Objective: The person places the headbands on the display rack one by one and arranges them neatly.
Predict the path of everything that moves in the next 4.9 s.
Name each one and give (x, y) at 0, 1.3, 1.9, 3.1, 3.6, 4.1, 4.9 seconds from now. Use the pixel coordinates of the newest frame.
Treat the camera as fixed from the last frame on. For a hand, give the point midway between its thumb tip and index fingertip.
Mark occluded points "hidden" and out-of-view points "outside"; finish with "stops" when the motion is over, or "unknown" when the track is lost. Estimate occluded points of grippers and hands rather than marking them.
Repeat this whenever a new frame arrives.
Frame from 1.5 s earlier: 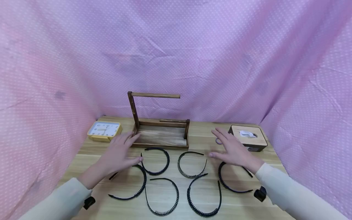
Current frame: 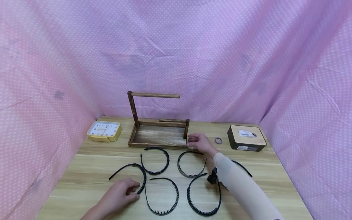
black toothed headband: (145, 179) (140, 175) (136, 168) (139, 127) (156, 121) (173, 122) (182, 125)
left hand: (138, 194) (130, 195) (129, 186) (134, 143) (154, 129) (172, 127) (181, 130)

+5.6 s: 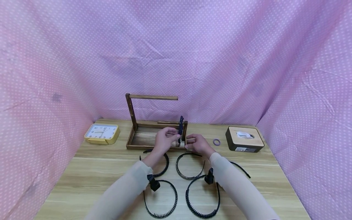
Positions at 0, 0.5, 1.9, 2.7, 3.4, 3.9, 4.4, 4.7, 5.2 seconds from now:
black toothed headband: (167, 166) (167, 166) (162, 166) (152, 157) (143, 137) (142, 127) (160, 126) (168, 126) (174, 128)
left hand: (177, 134) (161, 150) (153, 181) (146, 166) (134, 146) (140, 134) (159, 131) (167, 130) (172, 130)

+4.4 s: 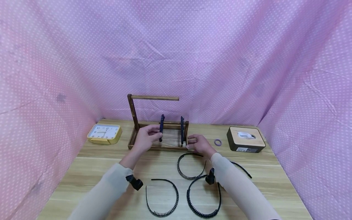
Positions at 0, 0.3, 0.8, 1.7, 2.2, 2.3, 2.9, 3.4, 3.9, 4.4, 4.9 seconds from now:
black toothed headband: (162, 126) (169, 126) (175, 128) stops
thin dark comb headband: (167, 214) (167, 214) (167, 214) (167, 214) (167, 214) (167, 214) (167, 214) (167, 214) (167, 213) (167, 214) (168, 197)
left hand: (160, 131) (168, 130) (174, 130) (168, 132) (141, 136) (140, 142) (157, 186) (165, 213) (166, 219) (164, 218) (161, 204)

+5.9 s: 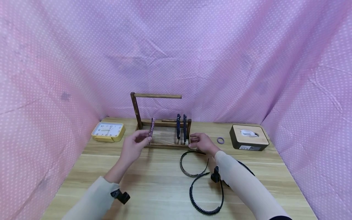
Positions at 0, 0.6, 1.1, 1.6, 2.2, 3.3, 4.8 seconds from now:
thin dark comb headband: (152, 128) (164, 123) (171, 124) stops
left hand: (148, 136) (161, 126) (169, 126) (169, 127) (168, 128) (131, 137) (131, 139)
right hand: (188, 142) (188, 142) (188, 142) (188, 142) (188, 142) (188, 142) (229, 176)

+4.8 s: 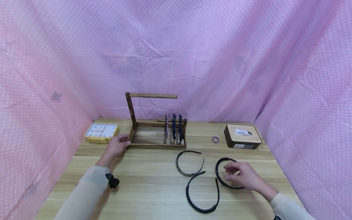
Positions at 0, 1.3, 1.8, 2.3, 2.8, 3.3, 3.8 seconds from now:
black toothed headband: (217, 172) (216, 168) (224, 153) (224, 124) (200, 96) (173, 92) (150, 97)
right hand: (224, 174) (219, 182) (227, 166) (224, 138) (199, 108) (172, 100) (148, 103)

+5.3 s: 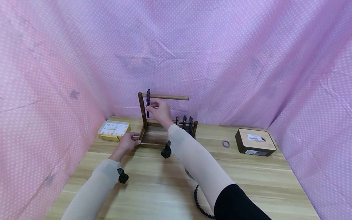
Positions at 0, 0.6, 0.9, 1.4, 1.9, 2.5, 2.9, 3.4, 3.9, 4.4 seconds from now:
thin brown comb headband: (188, 174) (188, 174) (188, 174) (188, 174) (188, 174) (189, 173) (189, 173) (191, 165) (206, 155) (218, 129)
right hand: (145, 105) (164, 114) (178, 130) (192, 164) (192, 176) (191, 181) (191, 181) (194, 174) (208, 161) (219, 136)

